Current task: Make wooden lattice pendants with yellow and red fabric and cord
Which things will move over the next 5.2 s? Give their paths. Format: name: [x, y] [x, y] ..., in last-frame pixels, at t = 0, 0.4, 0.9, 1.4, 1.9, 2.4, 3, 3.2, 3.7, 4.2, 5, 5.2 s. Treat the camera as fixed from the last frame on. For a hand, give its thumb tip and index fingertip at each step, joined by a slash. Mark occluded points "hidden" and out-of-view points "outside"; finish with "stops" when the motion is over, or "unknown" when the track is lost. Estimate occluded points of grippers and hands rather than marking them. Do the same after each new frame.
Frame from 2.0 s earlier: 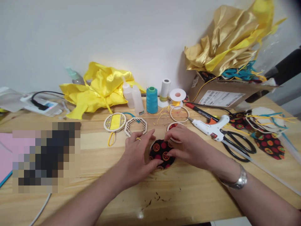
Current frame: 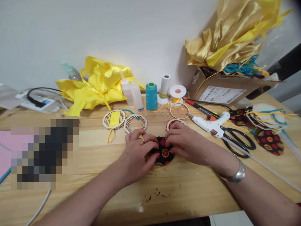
left hand: [156, 152]/[159, 150] [159, 156]/[161, 146] [159, 159]/[161, 148] [156, 158]/[160, 149] [154, 157]/[158, 138] [157, 158]/[159, 132] [154, 149]/[158, 130] [155, 149]/[158, 130] [155, 149]/[158, 130] [157, 151]/[164, 149] [159, 153]/[166, 154] [153, 148]/[160, 146]
right hand: [170, 147]/[166, 150] [169, 149]/[165, 148] [168, 151]/[165, 149] [165, 157]/[167, 153] [171, 144]/[167, 140] [166, 152]/[167, 139] [167, 142]/[163, 138] [167, 142]/[163, 138] [167, 142]/[163, 137] [167, 135]/[167, 141] [228, 193]/[244, 204] [175, 141]/[174, 147]

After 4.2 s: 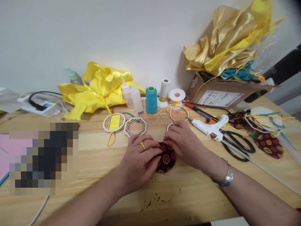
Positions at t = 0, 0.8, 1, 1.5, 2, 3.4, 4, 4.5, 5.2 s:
round lattice pendant with red fabric: [170, 128] [170, 128] [170, 128] [170, 128] [170, 128] [170, 128] [170, 128] [175, 131] [176, 130]
left hand: [157, 154]/[164, 153] [159, 157]/[166, 157] [153, 152]/[160, 149] [160, 161]/[166, 161] [157, 156]/[164, 154] [154, 163]/[156, 161] [156, 157]/[156, 147] [161, 172]/[162, 137] [161, 168]/[158, 134]
right hand: [166, 139]/[166, 144] [227, 198]/[244, 209] [175, 145]/[174, 151] [162, 142]/[164, 147] [210, 164]/[217, 169] [163, 168]/[165, 166] [192, 119]/[192, 125] [171, 141]/[181, 131] [174, 137]/[180, 129]

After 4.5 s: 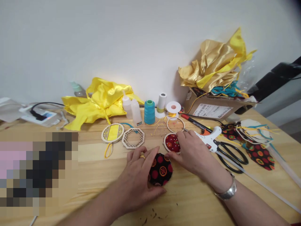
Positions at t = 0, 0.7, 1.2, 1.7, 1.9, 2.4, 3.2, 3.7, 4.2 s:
wooden disc covered with black patterned fabric: [160, 169] [159, 168] [157, 163] [153, 157] [148, 146] [142, 145] [146, 147] [146, 148] [147, 152]
round lattice pendant with red fabric: [173, 143] [173, 142] [180, 133] [179, 134] [176, 135] [171, 138] [158, 144] [156, 147] [174, 132]
left hand: [159, 185]/[159, 148] [159, 181]/[156, 145] [156, 175]/[153, 141] [155, 167]/[143, 133] [143, 155]/[138, 132] [131, 140]/[142, 136] [143, 149]/[147, 134] [144, 150]/[149, 134] [140, 147]/[149, 141]
right hand: [168, 152]/[178, 142] [171, 148]/[177, 140] [190, 126]/[177, 125] [188, 127]/[176, 125] [184, 129]/[172, 130] [179, 136]/[167, 133] [159, 160]/[164, 133] [156, 166]/[163, 136] [178, 134]/[173, 125]

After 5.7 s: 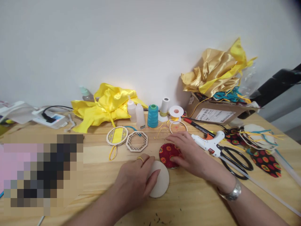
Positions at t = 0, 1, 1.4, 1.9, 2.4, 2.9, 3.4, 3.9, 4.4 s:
wooden disc covered with black patterned fabric: [158, 179] [150, 182] [148, 182] [145, 184] [151, 184] [151, 184] [155, 178] [155, 174] [155, 175]
round lattice pendant with red fabric: [169, 155] [166, 146] stops
tall translucent glue bottle: [140, 116] [140, 116] [140, 116] [138, 114] [150, 156] [169, 158] [193, 143] [184, 148] [180, 151]
left hand: [156, 172]/[156, 162] [147, 165]/[147, 145] [146, 164]/[147, 146] [142, 158]/[136, 137] [151, 172]/[155, 161] [157, 191]/[153, 149] [151, 200]/[155, 145] [155, 197]/[153, 140] [155, 192]/[154, 140]
right hand: [174, 156]/[166, 140] [134, 113]/[141, 81] [134, 112]/[139, 82] [134, 107]/[138, 73] [151, 153]/[155, 108] [175, 157]/[163, 151] [176, 154]/[176, 142] [172, 156]/[173, 147] [166, 161]/[168, 151]

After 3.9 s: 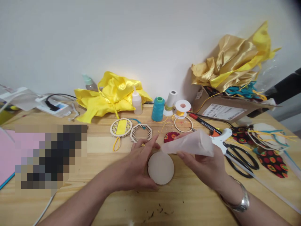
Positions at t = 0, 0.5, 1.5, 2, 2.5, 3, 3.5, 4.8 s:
tall translucent glue bottle: [189, 144] [184, 146] [184, 145] [187, 146] [185, 153] [179, 153] [177, 152] [175, 160]
left hand: [159, 189]/[159, 133] [159, 184]/[160, 134] [157, 181]/[159, 135] unknown
right hand: [179, 151]/[180, 141] [173, 155]/[175, 146] [175, 152]/[176, 144] [176, 154]/[177, 145] [175, 162]/[176, 158] [168, 161]/[173, 156] [165, 158]/[172, 155] [161, 170]/[167, 163]

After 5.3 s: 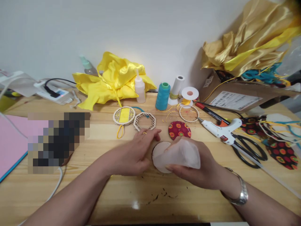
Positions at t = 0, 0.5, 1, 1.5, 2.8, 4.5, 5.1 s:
tall translucent glue bottle: [180, 155] [182, 158] [185, 161] [192, 159] [190, 153] [189, 156] [165, 142]
left hand: [146, 159]/[165, 132] [153, 155]/[163, 126] [153, 160]/[164, 127] [151, 159]/[164, 127] [152, 159]/[163, 124] [158, 146]/[169, 139] [166, 149]/[174, 136]
right hand: [168, 167]/[171, 155] [173, 173]/[175, 161] [175, 175]/[176, 164] [184, 174]/[185, 164] [177, 165]/[182, 155] [193, 154]/[181, 145] [165, 154]/[165, 137]

